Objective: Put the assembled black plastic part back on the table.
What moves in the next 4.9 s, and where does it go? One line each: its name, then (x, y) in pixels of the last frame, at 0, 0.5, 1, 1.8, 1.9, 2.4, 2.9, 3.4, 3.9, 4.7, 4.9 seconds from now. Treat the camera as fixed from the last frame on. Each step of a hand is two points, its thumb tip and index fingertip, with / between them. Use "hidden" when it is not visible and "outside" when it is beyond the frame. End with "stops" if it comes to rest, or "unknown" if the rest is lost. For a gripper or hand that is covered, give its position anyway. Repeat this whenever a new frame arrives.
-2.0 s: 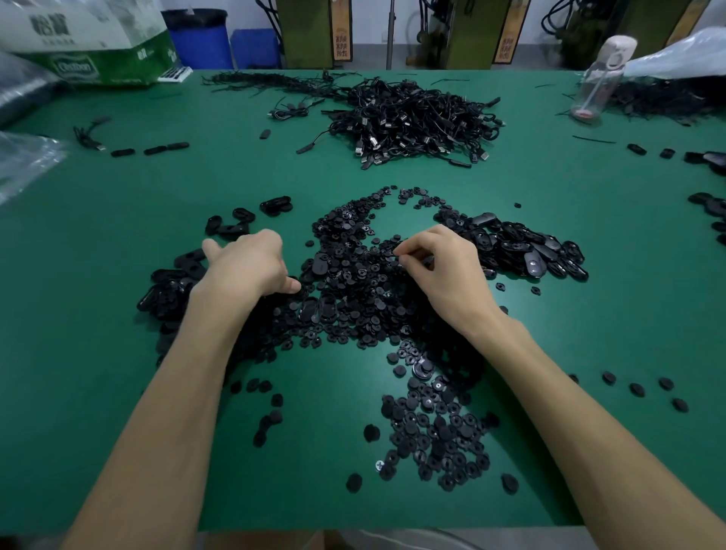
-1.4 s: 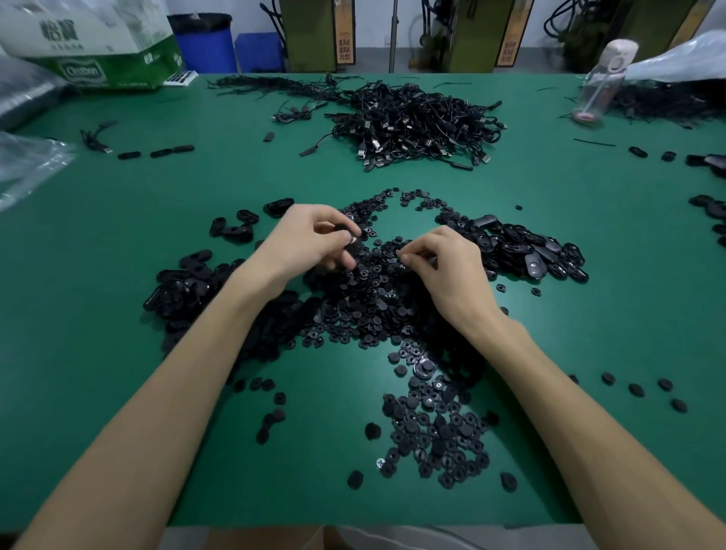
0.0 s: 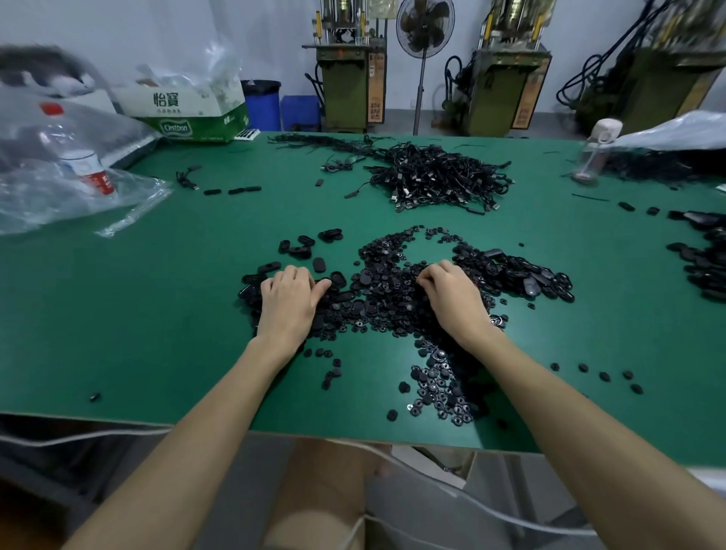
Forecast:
black oval plastic shell: hidden hidden hidden hidden hidden (419, 285) (419, 285) (427, 285) (428, 286) (433, 289) (434, 290)
left hand: (326, 278)/(311, 291) (338, 292)/(313, 298) (331, 274)/(315, 280) (400, 262)/(414, 273) (403, 265)/(417, 271) (408, 288)/(418, 278) (405, 290)/(416, 279) (416, 290)/(423, 279) (419, 287)/(425, 277) (422, 283)/(427, 283) (424, 286)/(428, 285)
right hand: (425, 278)/(425, 280) (424, 277)/(426, 280) (429, 276)/(424, 278) (444, 278)/(439, 279) (440, 293)/(436, 290) (437, 300)/(436, 288) (437, 302)/(435, 291) (440, 299)/(440, 294) (438, 300)/(436, 289) (436, 302)/(442, 295) (439, 300)/(443, 295)

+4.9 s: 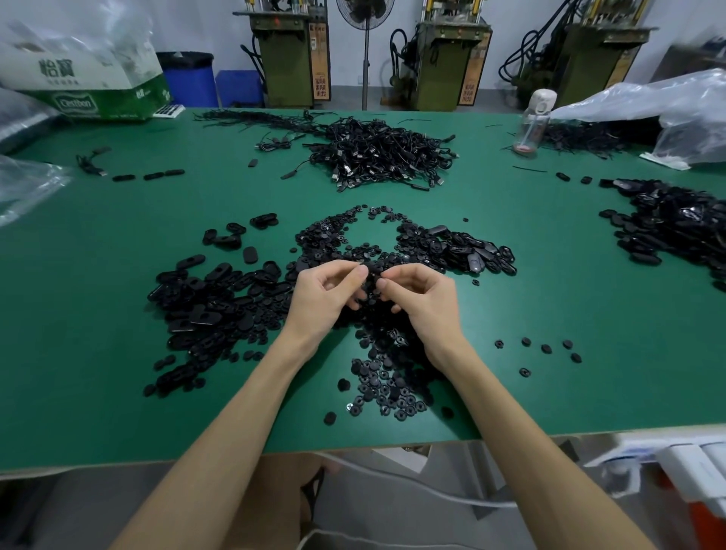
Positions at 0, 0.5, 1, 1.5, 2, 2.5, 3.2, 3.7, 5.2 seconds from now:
black oval plastic shell: (373, 274) (376, 276) (377, 277) (374, 278) (374, 278) (375, 277) (364, 262) (368, 266) (360, 266)
small black round plastic button: hidden hidden hidden hidden hidden hidden (392, 257) (389, 261) (369, 277)
left hand: (362, 270)/(367, 269) (371, 282)/(372, 275) (373, 286)/(373, 278) (373, 289)/(370, 279) (371, 289)/(370, 281) (373, 288)/(374, 280) (355, 272)/(356, 264) stops
right hand: (378, 284)/(382, 279) (383, 284)/(385, 279) (385, 283)/(385, 279) (383, 283)/(384, 279) (382, 282)/(384, 280) (381, 280)/(384, 279) (395, 266)/(396, 258) (391, 269)/(393, 259) (375, 283)/(372, 271)

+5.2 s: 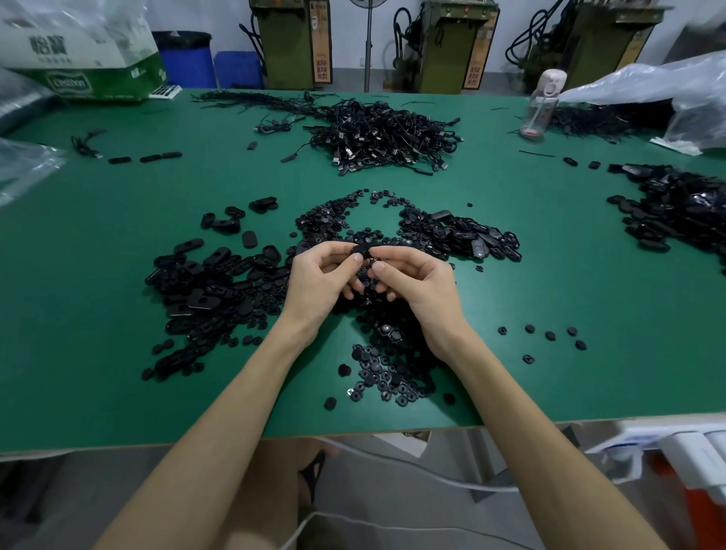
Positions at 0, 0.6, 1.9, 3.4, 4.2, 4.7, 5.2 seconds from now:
black oval plastic shell: (362, 251) (360, 250) (375, 255) (378, 261) (369, 263) hidden hidden
left hand: (359, 257)/(358, 251) (359, 258)/(359, 252) (368, 264)/(368, 256) (372, 267)/(371, 267) (369, 264)/(372, 262) (342, 249)/(353, 242) (342, 232)/(355, 220)
right hand: (377, 267)/(374, 255) (374, 272)/(371, 258) (385, 265)/(387, 259) (390, 264)/(386, 257) (389, 270)/(374, 260) (441, 257)/(462, 231) (393, 271)/(396, 255)

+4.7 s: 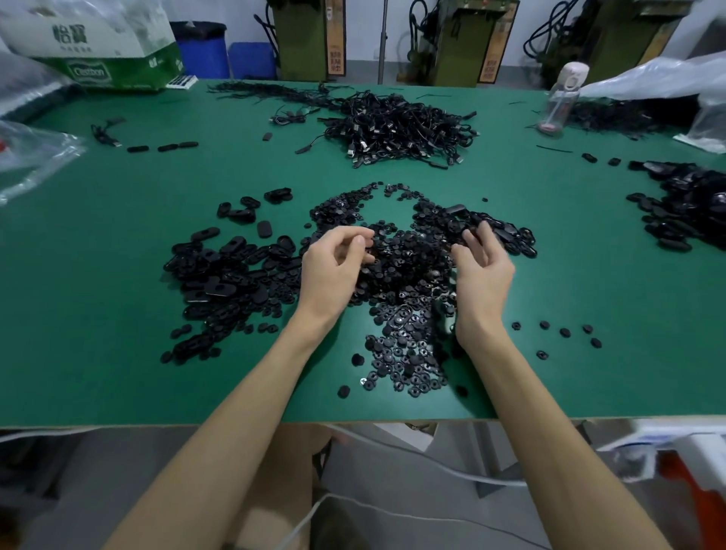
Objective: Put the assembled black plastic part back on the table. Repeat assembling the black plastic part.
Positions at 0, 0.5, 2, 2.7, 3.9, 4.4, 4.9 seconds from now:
black oval plastic shell: hidden hidden (374, 247) (383, 256) stops
left hand: (358, 240)/(368, 234) (358, 223)/(372, 211) (373, 257)/(376, 254) (376, 266)/(380, 251) (383, 272)/(382, 253) stops
right hand: (456, 251)/(478, 225) (407, 263)/(411, 247) (410, 259)/(405, 253) (400, 262)/(395, 255) (402, 261)/(397, 251) (397, 264)/(398, 258) (395, 269)/(396, 264)

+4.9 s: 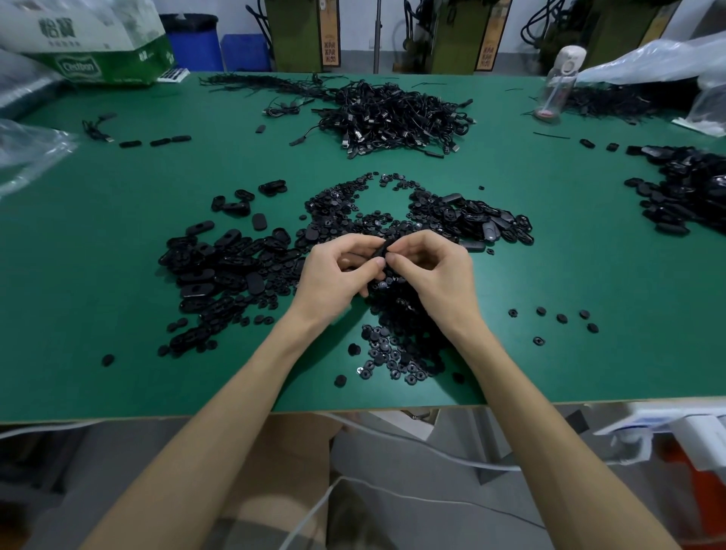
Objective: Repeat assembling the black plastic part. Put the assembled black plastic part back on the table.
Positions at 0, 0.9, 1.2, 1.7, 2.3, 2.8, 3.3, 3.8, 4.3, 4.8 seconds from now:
black oval plastic shell: (381, 248) (383, 247) (385, 249) (376, 257) (420, 231) (603, 205) stops
left hand: (379, 263)/(379, 244) (373, 257)/(374, 246) (376, 259)/(376, 249) (372, 262)/(377, 253) (353, 239)/(361, 225) (195, 277)/(182, 278) (182, 262)/(182, 264) (317, 240)/(313, 242) (367, 250)/(356, 241) (362, 255)/(367, 238)
right hand: (391, 258)/(391, 253) (391, 254)/(384, 237) (390, 254)/(390, 249) (385, 264)/(386, 257) (435, 240)/(427, 216) (423, 246)/(429, 219) (385, 270)/(389, 254) (392, 258)/(393, 256) (401, 249)/(400, 244) (413, 242)/(411, 236)

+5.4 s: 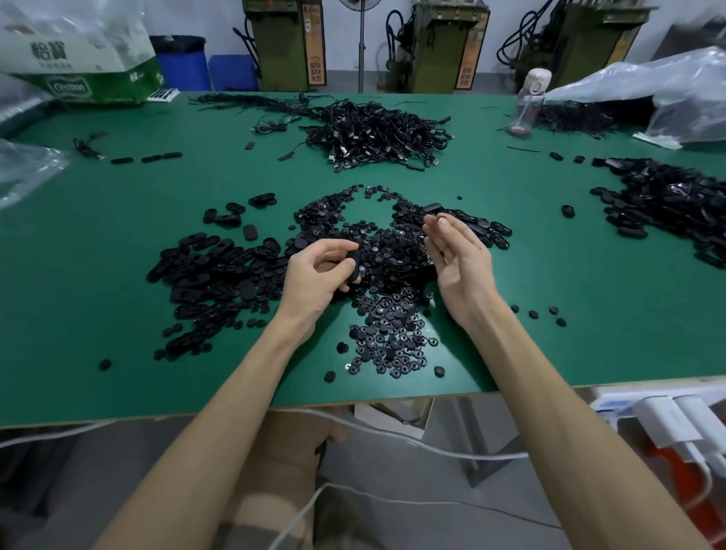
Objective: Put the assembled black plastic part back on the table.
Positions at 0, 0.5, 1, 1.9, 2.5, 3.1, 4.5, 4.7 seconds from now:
black oval plastic shell: (353, 265) (353, 268) (356, 267) (368, 266) (379, 269) (379, 265) (385, 271) (385, 271)
small black round plastic button: hidden hidden hidden (410, 257) (393, 270) (391, 275) hidden hidden
left hand: (351, 263)/(356, 249) (352, 266)/(357, 252) (353, 265)/(361, 249) (372, 279)/(376, 248) (384, 285)/(385, 249) (385, 283)/(380, 262) (388, 290)/(385, 269) (388, 290)/(385, 267)
right hand: (435, 228)/(437, 219) (447, 241)/(446, 236) (463, 239)/(461, 237) (414, 262)/(415, 256) (396, 276)/(399, 259) (395, 278)/(396, 265) (392, 280)/(393, 275) (394, 281)/(394, 277)

